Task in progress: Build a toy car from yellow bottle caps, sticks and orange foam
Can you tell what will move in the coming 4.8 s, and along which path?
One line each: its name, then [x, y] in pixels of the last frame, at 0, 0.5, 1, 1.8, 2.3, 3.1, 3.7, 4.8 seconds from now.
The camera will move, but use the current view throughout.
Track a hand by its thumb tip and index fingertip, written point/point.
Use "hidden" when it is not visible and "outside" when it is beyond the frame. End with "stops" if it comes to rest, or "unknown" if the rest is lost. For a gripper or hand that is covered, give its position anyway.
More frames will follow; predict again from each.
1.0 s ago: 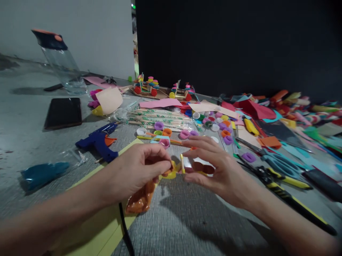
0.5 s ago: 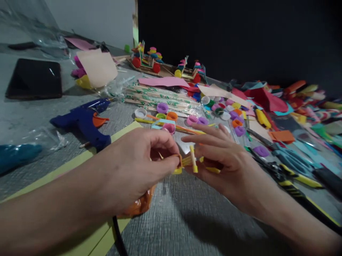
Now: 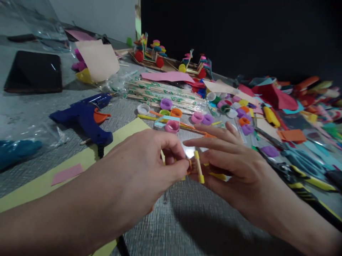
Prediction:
left hand: [187, 164]/[185, 171] [189, 164]/[183, 166] [185, 166]/[185, 169] [191, 174]/[186, 160] [185, 170]/[190, 171] [192, 167]/[191, 177] [194, 175]/[199, 162] [185, 173]/[187, 167]

